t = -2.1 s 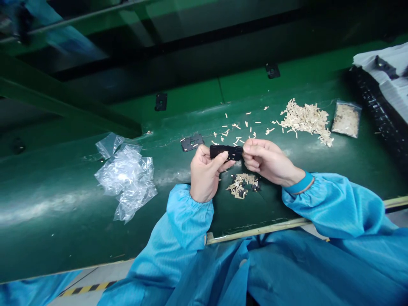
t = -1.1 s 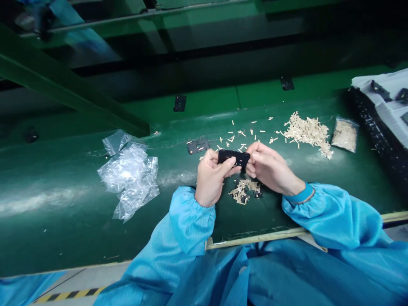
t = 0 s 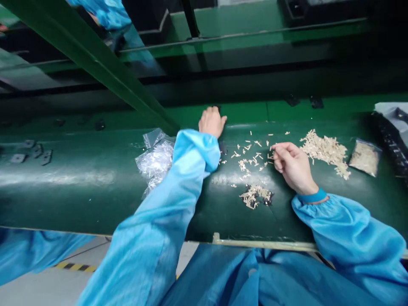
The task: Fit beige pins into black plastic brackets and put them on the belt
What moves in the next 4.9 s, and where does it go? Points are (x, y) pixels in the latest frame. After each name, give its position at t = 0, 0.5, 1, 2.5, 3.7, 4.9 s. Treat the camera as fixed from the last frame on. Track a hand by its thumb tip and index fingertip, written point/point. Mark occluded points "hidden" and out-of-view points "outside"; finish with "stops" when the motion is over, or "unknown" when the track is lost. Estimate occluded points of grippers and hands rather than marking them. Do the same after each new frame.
black plastic bracket: (216, 109) (236, 127) (234, 156) (239, 156) (237, 156) (241, 159)
small beige and black pin: hidden hidden (249, 189) (251, 168) (256, 165) (252, 168)
left hand: (225, 120)/(222, 115) (232, 127)/(232, 126) (236, 154)/(238, 153) (248, 163)/(242, 161) (243, 161)/(238, 159) (250, 168)/(245, 163)
right hand: (275, 148)/(273, 148) (255, 177)/(257, 178) (251, 186)/(249, 187) (251, 169)/(253, 169) (256, 169)/(259, 169) (255, 172)/(251, 170)

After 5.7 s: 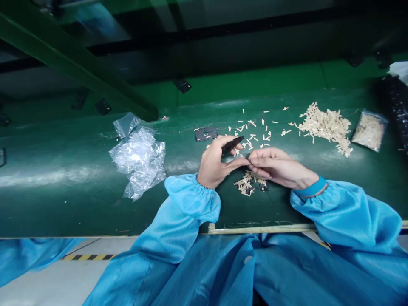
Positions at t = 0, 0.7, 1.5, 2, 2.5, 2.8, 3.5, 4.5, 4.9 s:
black plastic bracket: (232, 144) (233, 141) (240, 145) (242, 146) (242, 146) (241, 146) (242, 147) (244, 147) (234, 139)
left hand: (250, 164)/(237, 138) (235, 139)/(238, 140) (240, 147)/(244, 147) (241, 147)/(245, 145) (241, 147)/(244, 146) (241, 145)/(244, 147) (242, 146)/(239, 156) (244, 145)/(244, 151) (237, 141)/(228, 138)
right hand: (250, 160)/(253, 168) (252, 160)/(258, 159) (253, 160)/(257, 161) (250, 159)/(255, 160) (251, 160)/(254, 159) (249, 160)/(255, 160) (249, 159)/(258, 162) (252, 155)/(257, 161) (260, 139)/(259, 149)

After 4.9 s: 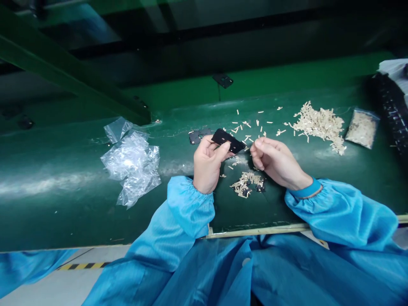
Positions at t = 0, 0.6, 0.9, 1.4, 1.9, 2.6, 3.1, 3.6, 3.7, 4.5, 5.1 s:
black plastic bracket: (228, 142) (243, 143) (249, 143) (248, 143) (244, 144) (247, 146) (237, 145) (233, 145) (233, 146) (228, 147) hidden
black plastic bracket: (172, 97) (172, 97) (172, 97) (172, 97) (172, 97) (172, 97) (172, 97) (172, 97) (172, 97) (172, 97) (183, 95)
left hand: (231, 143)/(223, 141) (236, 147)/(227, 144) (237, 148)/(226, 146) (237, 147)/(225, 147) (237, 148)/(225, 147) (239, 151)/(227, 151) (237, 148)/(226, 150) (238, 147)/(227, 150) (237, 147)/(227, 150) (237, 145)/(230, 147) (201, 109)/(200, 104)
right hand: (254, 141)/(254, 151) (254, 149)/(261, 155) (253, 149)/(259, 156) (251, 149)/(259, 158) (255, 149)/(253, 150) (254, 152)/(260, 155) (250, 151)/(252, 151) (247, 156)/(248, 151) (248, 156)/(247, 151) (244, 149)/(249, 152) (262, 133)/(259, 133)

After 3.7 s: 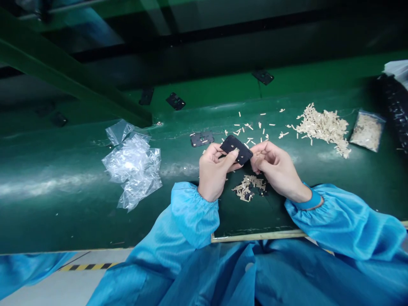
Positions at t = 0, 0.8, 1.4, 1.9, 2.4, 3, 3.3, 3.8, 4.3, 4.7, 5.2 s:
black plastic bracket: (237, 150) (231, 151) hidden hidden (249, 82) stops
black plastic bracket: (176, 102) (176, 102) (184, 98) (190, 89) (224, 153) (216, 150) (222, 158) (229, 162) (225, 157) (227, 158) (217, 151)
small beige and black pin: hidden hidden hidden hidden hidden (247, 181) (247, 175) (245, 164) (243, 163) (246, 158) (247, 156)
left hand: (240, 150)/(229, 152) (239, 148)/(232, 150) (203, 111)/(202, 107) (186, 75)/(191, 86) (231, 144)/(221, 143) (225, 141)/(224, 139) (234, 147)/(232, 147) (245, 159)/(238, 158) (242, 158)/(234, 153) (242, 159)/(236, 150) (230, 149)/(227, 146)
right hand: (250, 159)/(250, 154) (246, 152)/(252, 155) (265, 135)/(262, 135) (257, 149)/(258, 151) (251, 177)/(251, 179) (250, 179)/(254, 179) (247, 177)/(250, 174) (246, 164)/(247, 163) (244, 164)/(247, 164) (246, 161)/(248, 162) (249, 161)/(251, 159)

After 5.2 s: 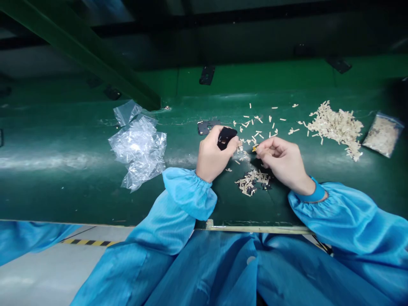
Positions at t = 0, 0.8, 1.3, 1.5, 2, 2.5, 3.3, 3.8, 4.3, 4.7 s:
black plastic bracket: (226, 138) (236, 143) (234, 142) (232, 142) (233, 147) (233, 139) (243, 147) stops
small beige and black pin: (254, 149) (249, 151) (252, 149) (255, 152) (254, 158) (257, 153) (252, 162) stops
left hand: (237, 140)/(235, 136) (247, 149)/(243, 142) (248, 148)/(242, 139) (250, 151)/(240, 134) (254, 162)/(243, 137) (241, 139)/(239, 135) (242, 144)/(245, 146) (243, 145)/(246, 144) stops
right hand: (256, 153)/(258, 152) (255, 154)/(253, 152) (273, 137)/(272, 146) (268, 139)/(266, 138) (257, 154)/(256, 165) (256, 157)/(263, 159) (254, 160)/(259, 161) (255, 162)/(257, 162) stops

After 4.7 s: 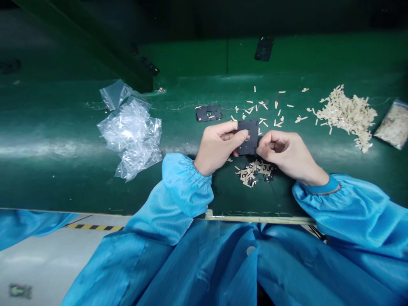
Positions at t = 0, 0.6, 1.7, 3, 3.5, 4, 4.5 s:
black plastic bracket: (247, 137) (249, 138) (246, 132) (250, 134) (250, 133) (244, 126) (248, 130)
small beige and black pin: (256, 150) (257, 152) (259, 143) (261, 145) (263, 143) hidden hidden
left hand: (248, 133)/(251, 132) (250, 133)/(253, 133) (246, 128)/(249, 128) (250, 130)/(251, 128) (249, 129)/(250, 127) (248, 127)/(235, 122) (250, 129)/(234, 127)
right hand: (256, 155)/(262, 153) (255, 156)/(262, 155) (257, 141)/(261, 147) (261, 146)/(266, 153) (264, 140)/(266, 148) (276, 121)/(272, 135) (270, 131)/(276, 144)

